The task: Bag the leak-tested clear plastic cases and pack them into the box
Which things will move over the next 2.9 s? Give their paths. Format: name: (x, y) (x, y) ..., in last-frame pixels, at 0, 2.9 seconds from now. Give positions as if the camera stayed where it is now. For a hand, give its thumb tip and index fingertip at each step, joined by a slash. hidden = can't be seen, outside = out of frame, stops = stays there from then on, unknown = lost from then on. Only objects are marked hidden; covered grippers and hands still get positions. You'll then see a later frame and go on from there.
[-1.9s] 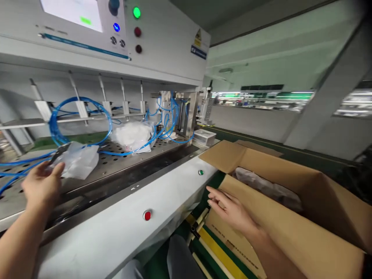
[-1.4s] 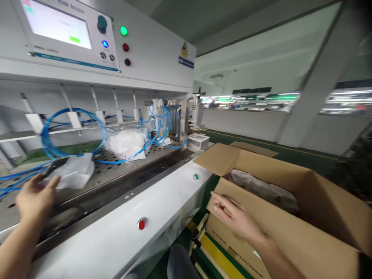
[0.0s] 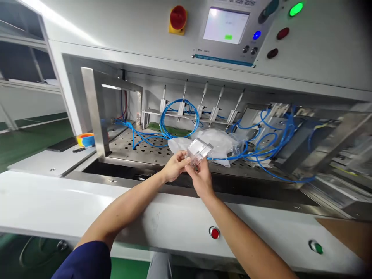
crumpled white bag: (178, 145) (194, 150)
right hand: (190, 163)/(195, 151) outside

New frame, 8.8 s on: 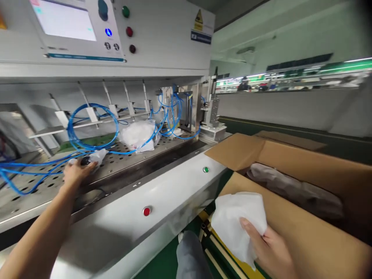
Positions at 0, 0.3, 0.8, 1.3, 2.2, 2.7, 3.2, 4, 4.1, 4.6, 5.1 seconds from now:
flat white pouch bag: (238, 222) (255, 229) (227, 228) (223, 216) (261, 202) (233, 191) (222, 178) (214, 167) (212, 164) (211, 165) (209, 167)
right hand: (241, 220)/(238, 223) (257, 224)/(252, 221) (236, 219)/(227, 209) (238, 216)/(235, 189) (255, 180)/(254, 181) (241, 179)/(240, 175) (229, 170)/(220, 167) (233, 162)/(237, 165) (232, 162)/(234, 164) (228, 171)/(235, 173) (224, 175)/(227, 176)

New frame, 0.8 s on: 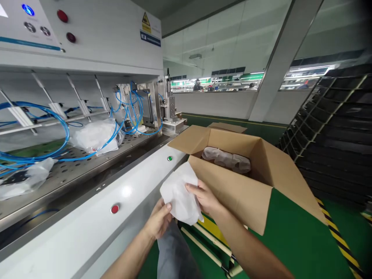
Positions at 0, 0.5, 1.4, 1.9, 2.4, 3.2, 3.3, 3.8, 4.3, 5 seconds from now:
flat white pouch bag: (181, 194) (179, 186) (201, 169) (185, 166) (179, 161) (172, 152) (171, 151) (172, 152) (169, 154) (175, 151)
left hand: (173, 202)/(178, 192) (178, 191)/(178, 198) (181, 172)/(187, 170) (172, 153)/(167, 157) (170, 160)/(177, 168) (154, 160)/(153, 162) (156, 160)/(155, 161) (165, 160)/(166, 163) (168, 156)/(164, 161) (162, 159)/(158, 162)
right hand: (186, 185)/(183, 181) (189, 184)/(186, 165) (197, 155)/(196, 156) (190, 157)/(191, 155) (183, 152)/(178, 152) (185, 146)/(189, 148) (185, 146)/(187, 148) (184, 154)/(189, 155) (181, 158)/(184, 159) (187, 145)/(184, 145)

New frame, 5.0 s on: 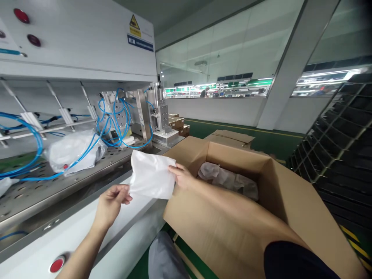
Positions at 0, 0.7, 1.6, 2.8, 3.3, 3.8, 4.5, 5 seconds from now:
flat white pouch bag: (152, 175) (154, 166) (138, 168) (135, 169) (135, 168) (136, 168) (134, 169) (134, 172)
left hand: (130, 188)/(129, 190) (168, 183)/(159, 170) (127, 168)/(128, 167) (129, 172)/(131, 173) (128, 172)/(130, 174) (129, 172)/(131, 173) (129, 176)/(131, 176) (131, 180)/(134, 179)
right hand: (167, 168)/(166, 166) (163, 175)/(164, 178) (160, 192)/(159, 187) unknown

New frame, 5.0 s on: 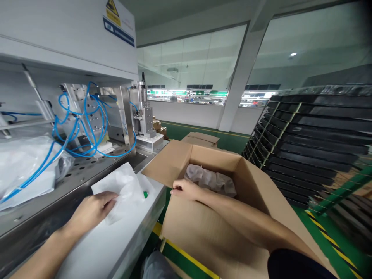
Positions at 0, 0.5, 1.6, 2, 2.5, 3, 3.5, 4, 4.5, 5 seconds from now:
flat white pouch bag: (119, 188) (120, 188) (122, 187) (122, 186) (125, 185) stops
left hand: (116, 201)/(118, 198) (117, 201)/(119, 199) (119, 205)/(122, 194) (116, 207)/(120, 198) (105, 200)/(114, 196) (105, 206)/(119, 199) stops

